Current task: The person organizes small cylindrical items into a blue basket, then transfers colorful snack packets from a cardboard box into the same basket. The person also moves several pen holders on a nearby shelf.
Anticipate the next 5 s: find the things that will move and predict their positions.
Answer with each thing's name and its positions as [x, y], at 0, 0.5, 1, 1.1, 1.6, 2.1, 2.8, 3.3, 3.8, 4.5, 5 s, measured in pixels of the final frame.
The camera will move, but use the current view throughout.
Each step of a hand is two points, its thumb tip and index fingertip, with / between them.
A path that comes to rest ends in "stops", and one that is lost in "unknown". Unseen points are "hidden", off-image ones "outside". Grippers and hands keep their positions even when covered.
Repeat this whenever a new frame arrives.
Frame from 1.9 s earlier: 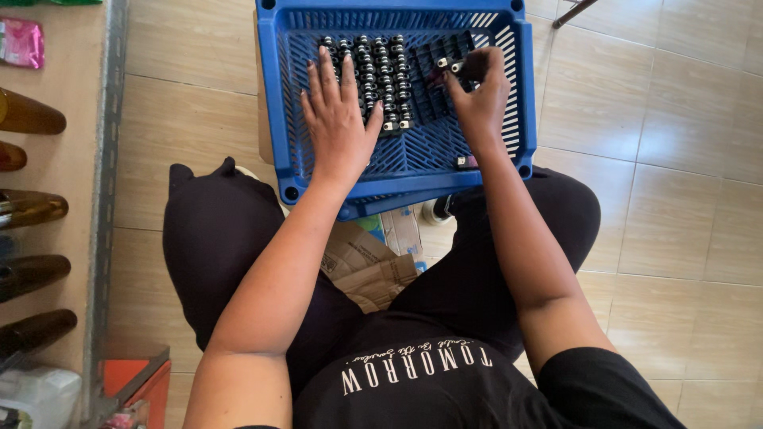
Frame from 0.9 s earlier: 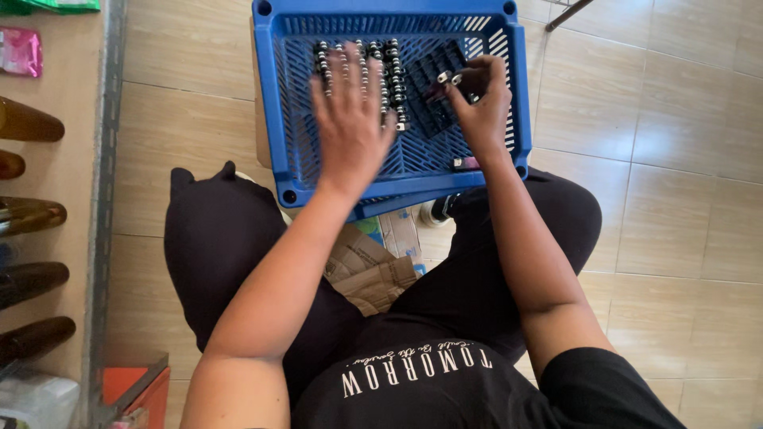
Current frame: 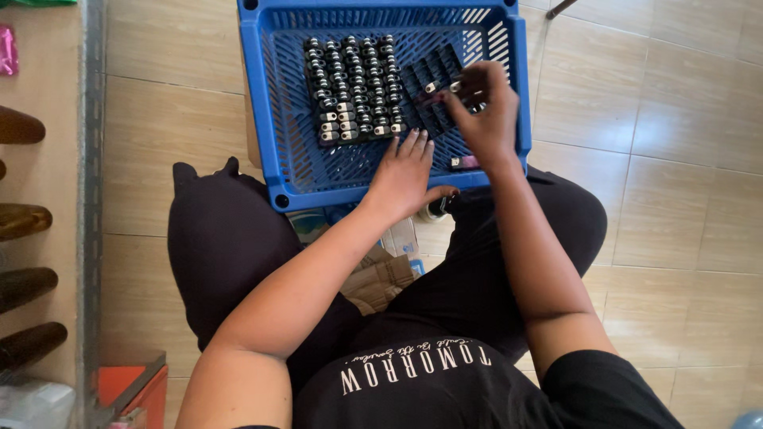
purple lighter: [444, 93] [450, 105] [433, 113] stops
pink-purple lighter: [465, 162] [465, 162] [465, 162] [465, 162] [465, 162] [463, 157] [454, 118] [450, 122] [486, 83] [427, 64] hidden
right hand: [445, 94]/[468, 75] [454, 104]/[475, 82] [432, 117]/[450, 97] [432, 115]/[450, 96] [467, 142]/[471, 124] [472, 161]/[468, 151] [466, 124]/[463, 108] [459, 128]/[456, 111] [495, 85]/[504, 57] [441, 62]/[435, 48] [420, 77]/[410, 62]

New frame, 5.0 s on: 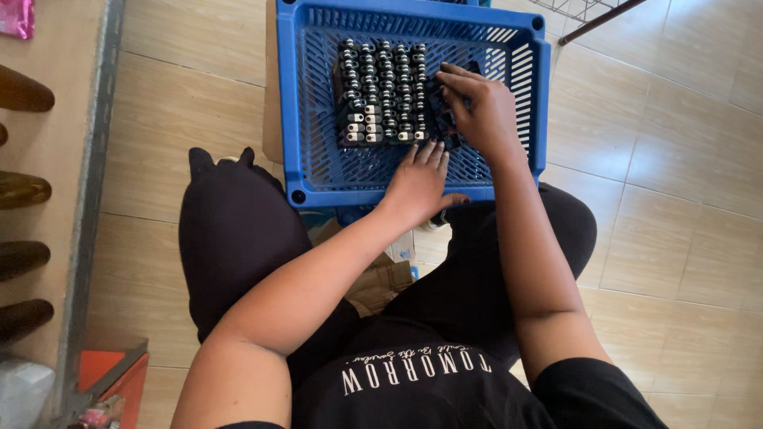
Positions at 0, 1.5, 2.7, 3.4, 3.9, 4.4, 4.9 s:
clear plastic tub of small items: [24, 391] [24, 391] [24, 391] outside outside outside outside
left hand: [467, 201]/[442, 151] [469, 197]/[445, 148] [102, 289]/[80, 267] [56, 348]/outside [7, 353]/outside outside outside
right hand: [447, 91]/[439, 76] [474, 105]/[478, 86] [303, 122]/[290, 105] [62, 295]/[25, 289] [37, 315]/[5, 309] [33, 327]/[7, 319] [53, 327]/[29, 316]

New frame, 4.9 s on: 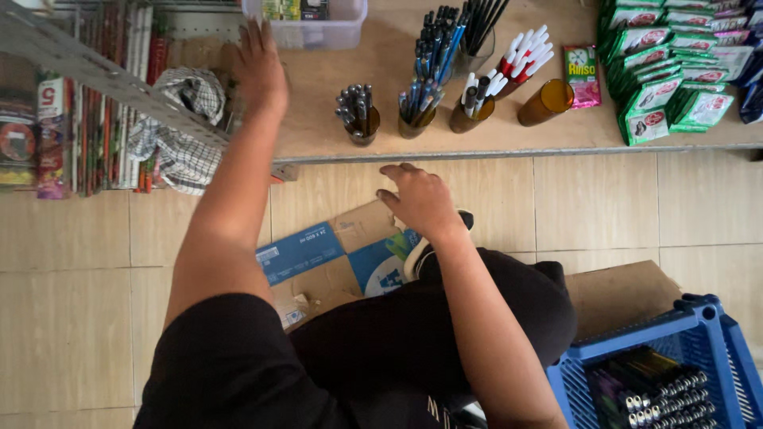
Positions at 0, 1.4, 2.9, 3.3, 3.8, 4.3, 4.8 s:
clear plastic tub of small items: [308, 14] [280, 21] stops
amber cup of blue-grey pens: [416, 111] [417, 128] [296, 72] stops
clear cup of blue pens: [438, 56] [438, 56] [438, 56] [406, 83] [330, 63] [342, 59] [342, 59]
amber cup of black and white markers: [473, 106] [473, 106] [473, 106] [473, 106] [459, 126] [430, 130] [317, 138]
left hand: [270, 66]/[257, 29] [304, 103]/[267, 84] [393, 124]/[357, 85] [416, 99]/[388, 68] [352, 76]/[311, 57] [395, 143]/[366, 101] [339, 153]/[312, 124]
right hand: [380, 194]/[384, 171] [413, 152]/[410, 148] [406, 159]/[447, 127] [436, 152]/[455, 120] [450, 149]/[464, 139] [428, 153]/[435, 140] [378, 181]/[379, 147]

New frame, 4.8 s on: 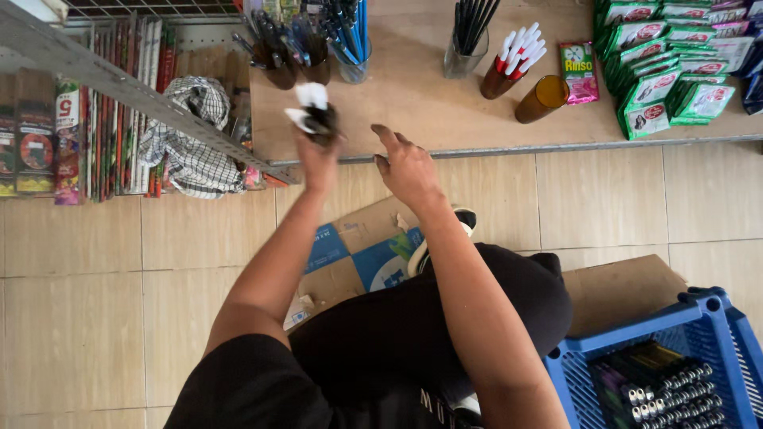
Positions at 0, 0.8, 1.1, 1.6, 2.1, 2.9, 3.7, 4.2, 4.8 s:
amber cup of black and white markers: [317, 119] [279, 64] stops
clear cup of black pencils: [466, 48] [466, 48] [466, 48] outside [372, 69] [330, 41] [326, 96] stops
amber cup of red and white markers: [510, 67] [510, 67] [510, 67] [496, 31] [414, 79] [351, 62] stops
empty amber cup: [542, 99] [542, 99] [542, 99] [542, 99] [542, 99] [542, 99] [418, 116] [383, 104] [401, 61]
left hand: [341, 138]/[314, 113] [397, 131]/[383, 104] [435, 63]/[434, 29] [427, 59]/[425, 60] [356, 122]/[346, 117] [321, 109]/[305, 90] [424, 139]/[409, 106] [401, 115]/[372, 92] [437, 122]/[405, 89]
right hand: [378, 159]/[377, 126] [425, 145]/[454, 97] [463, 110]/[488, 65] [472, 84]/[484, 73] [411, 117]/[416, 102] [428, 66]/[431, 50] [423, 140]/[424, 134] [418, 157]/[415, 110] [423, 132]/[436, 90]

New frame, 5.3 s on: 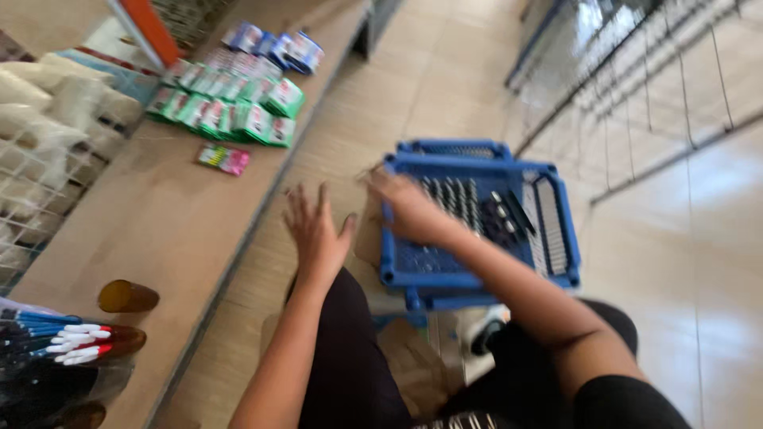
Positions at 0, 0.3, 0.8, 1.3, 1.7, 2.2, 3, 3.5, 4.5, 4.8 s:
full tray of lighters: [447, 209] [447, 209] [447, 209] [419, 205] [410, 205] [412, 208] [273, 161] [103, 251] [93, 279] [51, 287]
black grid lighter tray: [505, 218] [505, 218] [505, 218] [476, 213] stops
empty amber cup: [128, 297] [128, 297] [128, 297] [128, 297] [128, 297] [128, 297] [128, 297] [128, 297] [128, 297] [33, 332]
left hand: [354, 219]/[320, 184] [396, 214]/[361, 189] [368, 216]/[353, 215] [392, 206]/[378, 191] [390, 202]/[387, 194] [388, 204]/[383, 198] [254, 177]/[239, 171] [91, 272]/[90, 268] [82, 324]/[47, 315] [38, 331]/[43, 331]
right hand: [375, 221]/[363, 174] [505, 200]/[517, 165] [525, 212]/[547, 208] [478, 235]/[481, 234] [436, 224]/[433, 216] [432, 215]/[425, 210] [316, 179]/[312, 159] [151, 248]/[147, 226] [147, 281]/[126, 247] [111, 285]/[83, 253]

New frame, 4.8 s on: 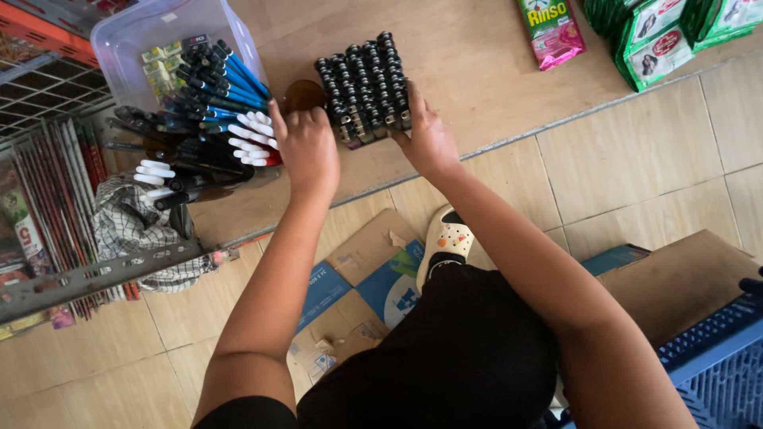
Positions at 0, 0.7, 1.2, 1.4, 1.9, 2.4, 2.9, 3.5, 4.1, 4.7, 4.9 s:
full tray of lighters: [364, 91] [359, 79] [359, 84] [341, 83] [326, 71] stops
black grid lighter tray: outside outside outside outside outside outside [710, 415] [727, 422] [628, 287] [360, 161] [354, 160]
empty amber cup: [305, 101] [279, 38] [299, 45] [275, 24] stops
left hand: [318, 123]/[319, 125] [292, 55]/[297, 61] [280, 20]/[284, 24] [301, 68]/[303, 61] [375, 168]/[344, 126] [651, 411]/[680, 356] outside/[690, 417] [676, 377]/[661, 348] [571, 296]/[568, 250] [358, 199]/[327, 168] [345, 193]/[321, 173]
right hand: [396, 133]/[413, 78] [391, 125]/[407, 79] [388, 117]/[397, 79] [375, 119]/[380, 80] [412, 170]/[429, 109] outside outside outside [712, 253]/[716, 239] [399, 156]/[399, 143] [386, 169]/[384, 148]

